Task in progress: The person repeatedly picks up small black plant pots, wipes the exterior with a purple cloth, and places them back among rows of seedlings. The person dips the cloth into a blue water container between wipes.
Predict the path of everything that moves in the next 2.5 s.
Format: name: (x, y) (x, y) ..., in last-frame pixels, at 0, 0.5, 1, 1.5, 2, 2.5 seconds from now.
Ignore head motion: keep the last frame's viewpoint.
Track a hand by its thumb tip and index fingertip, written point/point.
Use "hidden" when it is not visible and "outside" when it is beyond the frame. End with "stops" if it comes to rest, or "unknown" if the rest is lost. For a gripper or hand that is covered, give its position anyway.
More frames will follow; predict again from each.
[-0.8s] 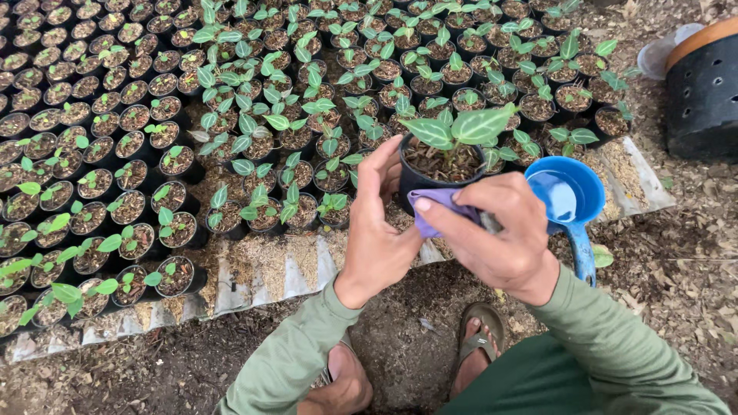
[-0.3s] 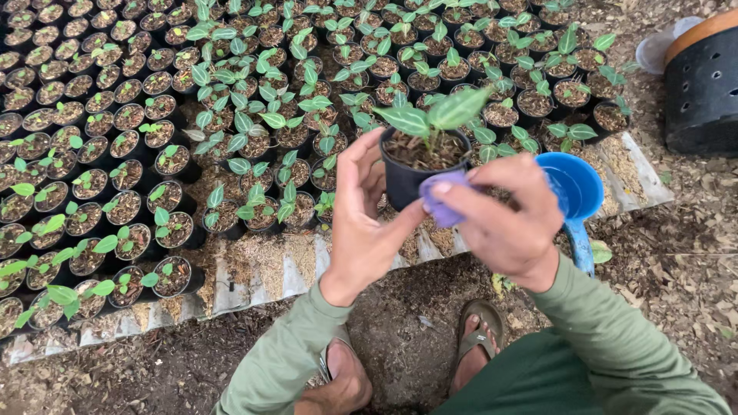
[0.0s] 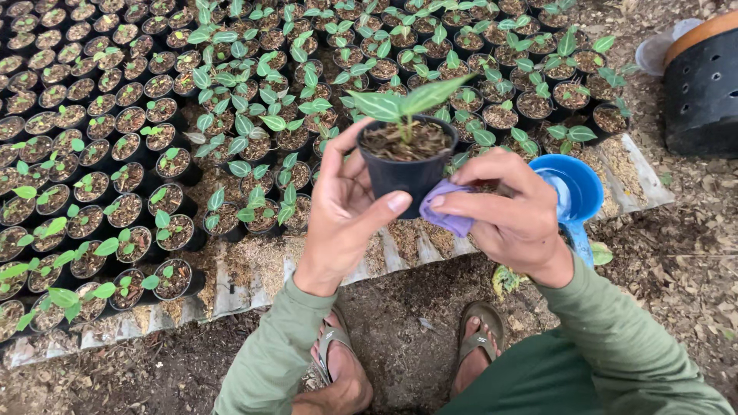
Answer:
small black pot with seedling: (406, 164) (410, 169) (399, 169) (418, 182) (416, 179) (405, 167)
purple cloth: (449, 207) (442, 227) (453, 224) (457, 216) (470, 197) (444, 225)
left hand: (407, 199)/(373, 121) (405, 203)/(382, 124) (386, 200)/(374, 124) (407, 215)/(389, 135) (394, 206)/(381, 134) (394, 196)/(368, 127)
right hand: (451, 205)/(440, 202) (449, 227)/(434, 227) (462, 224)/(448, 223) (455, 205)/(452, 209) (456, 188)/(465, 185) (449, 225)/(430, 220)

